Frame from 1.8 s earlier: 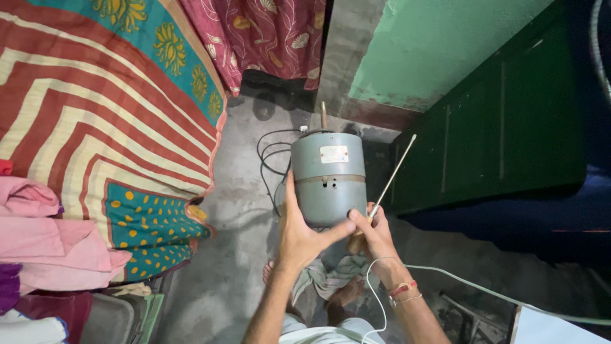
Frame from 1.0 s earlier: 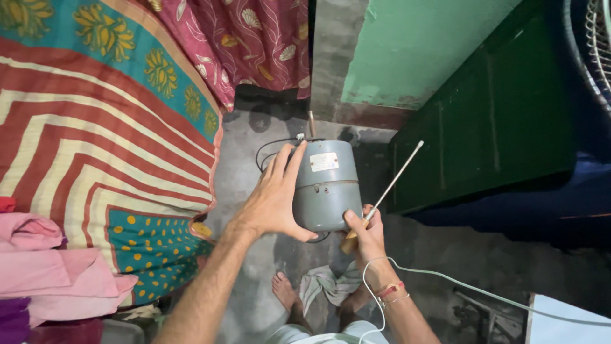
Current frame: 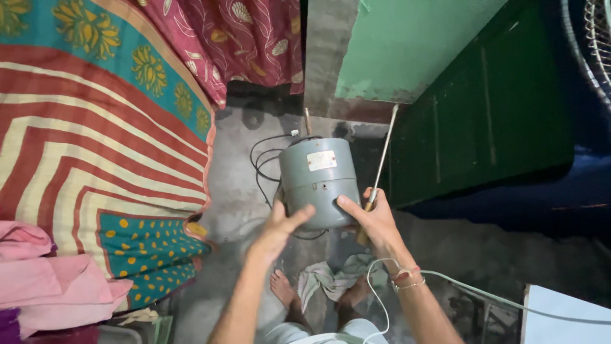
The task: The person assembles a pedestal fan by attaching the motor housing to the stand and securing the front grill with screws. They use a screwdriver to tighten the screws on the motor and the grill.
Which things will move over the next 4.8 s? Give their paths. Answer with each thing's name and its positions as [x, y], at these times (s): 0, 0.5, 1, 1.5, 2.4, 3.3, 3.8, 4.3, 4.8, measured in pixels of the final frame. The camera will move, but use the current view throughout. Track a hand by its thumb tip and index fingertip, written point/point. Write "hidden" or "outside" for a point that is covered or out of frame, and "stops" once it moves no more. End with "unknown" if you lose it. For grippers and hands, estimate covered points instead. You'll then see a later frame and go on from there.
long screwdriver with wooden handle: [369, 204] [370, 198] [366, 198] [387, 249] [376, 183] [424, 247] outside outside outside
grey fan motor housing cover: [321, 196] [323, 199] [320, 195] [321, 200] [326, 201] [337, 208] stops
left hand: [307, 200]/[292, 178] [317, 201]/[312, 191] [315, 200]/[314, 191] [298, 149]/[290, 130] [305, 246]/[288, 148] [320, 216]/[300, 163] [440, 296]/[438, 290] outside outside
right hand: [343, 200]/[361, 195] [343, 203]/[356, 196] [341, 203]/[355, 196] [353, 250]/[373, 252] [347, 242]/[370, 173] [403, 264]/[419, 256] outside outside outside

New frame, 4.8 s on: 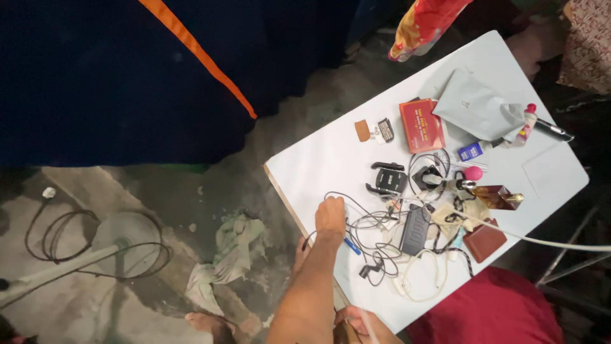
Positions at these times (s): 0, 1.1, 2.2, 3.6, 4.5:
long screwdriver with wooden handle: [346, 330] [191, 252] outside hidden hidden
left hand: [340, 209]/[340, 207] outside outside outside outside
right hand: [351, 338]/[337, 324] [190, 255]/[181, 252] outside unknown

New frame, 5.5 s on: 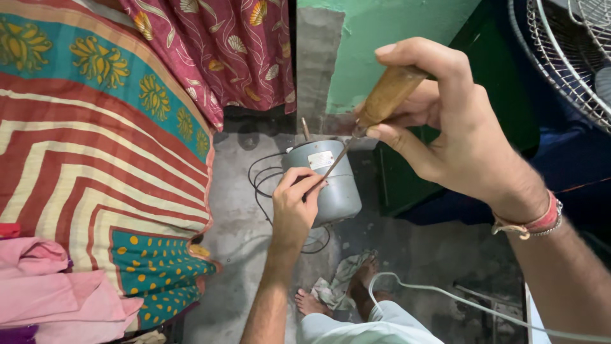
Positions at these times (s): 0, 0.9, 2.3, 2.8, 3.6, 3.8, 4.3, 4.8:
long screwdriver with wooden handle: [377, 107] [383, 116] [381, 102] [378, 102] [373, 99] [375, 94] [360, 117] [372, 102]
right hand: [373, 130]/[391, 49] [373, 142]/[396, 60] [376, 109]/[393, 56] [366, 112]/[395, 59] [352, 107]/[362, 58] [368, 96]/[364, 59] [352, 122]/[353, 65] [348, 124]/[360, 59]

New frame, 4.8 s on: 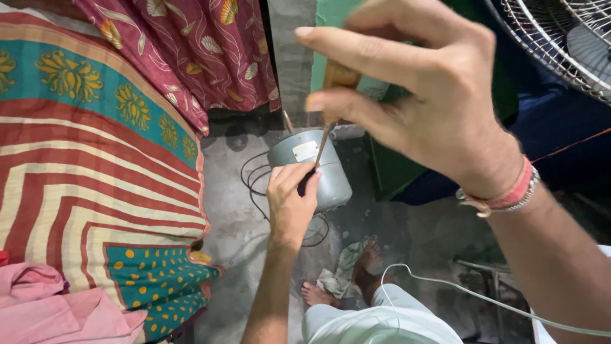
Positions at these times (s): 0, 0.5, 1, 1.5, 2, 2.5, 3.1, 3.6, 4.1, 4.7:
long screwdriver with wooden handle: [339, 80] [326, 108] [341, 74] [353, 70] [344, 103] [372, 81] [348, 72] [324, 104] [337, 118] hidden
left hand: [316, 174]/[312, 162] [316, 172]/[315, 159] [345, 118]/[332, 80] [351, 121]/[330, 51] [349, 114]/[335, 40] [363, 129]/[328, 34] [353, 115]/[335, 27] [357, 107]/[337, 88] [376, 110]/[358, 82] [365, 94]/[349, 96]
right hand: [318, 107]/[320, 36] [324, 88]/[310, 46] [323, 90]/[345, 44] [338, 91]/[340, 40] [339, 114]/[347, 69] [351, 102]/[374, 66] [328, 102]/[345, 67] [351, 98]/[316, 63] [325, 107]/[316, 73] [317, 122]/[298, 75]

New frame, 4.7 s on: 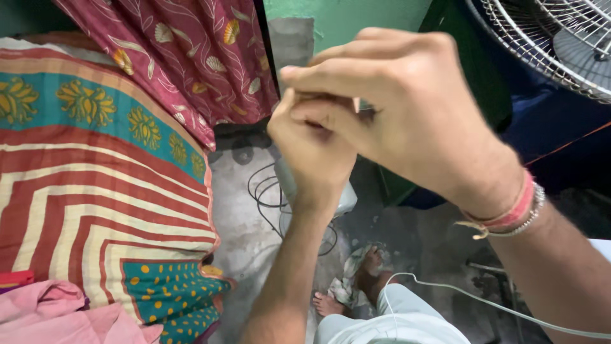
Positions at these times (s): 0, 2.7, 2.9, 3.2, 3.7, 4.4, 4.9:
long screwdriver with wooden handle: hidden hidden hidden [397, 220] [341, 170] [347, 145] [333, 188]
left hand: [359, 92]/[344, 95] [335, 311]/[332, 306] [265, 308]/[269, 301] [241, 234]/[249, 227] [259, 203]/[263, 203] [269, 185]/[269, 183] [266, 186]/[267, 185]

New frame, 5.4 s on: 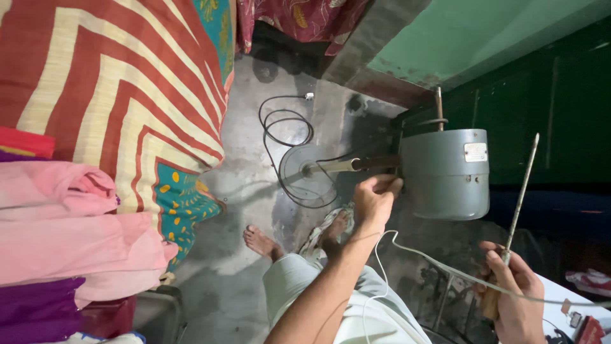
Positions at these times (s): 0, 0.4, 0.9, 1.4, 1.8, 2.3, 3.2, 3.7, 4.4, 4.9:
long screwdriver with wooden handle: [505, 258] [497, 253] [485, 253] [460, 264] [428, 290] [366, 282] [330, 257] [329, 250] [348, 221] [363, 216]
left hand: [400, 182]/[396, 177] [401, 184]/[397, 174] [402, 186]/[395, 174] [398, 189]/[393, 177] [395, 191]/[395, 181] [390, 191]/[390, 183] [396, 203]/[396, 196] [393, 202]/[394, 197] [404, 207]/[405, 204] [407, 203]/[408, 202]
right hand: [490, 255]/[483, 248] [488, 250]/[478, 242] [492, 249]/[467, 243] [458, 268]/[449, 257] [424, 296]/[421, 286] [359, 299]/[363, 280] [331, 252]/[330, 248] [339, 242]/[337, 238] [338, 226]/[336, 225] [335, 223]/[339, 218]

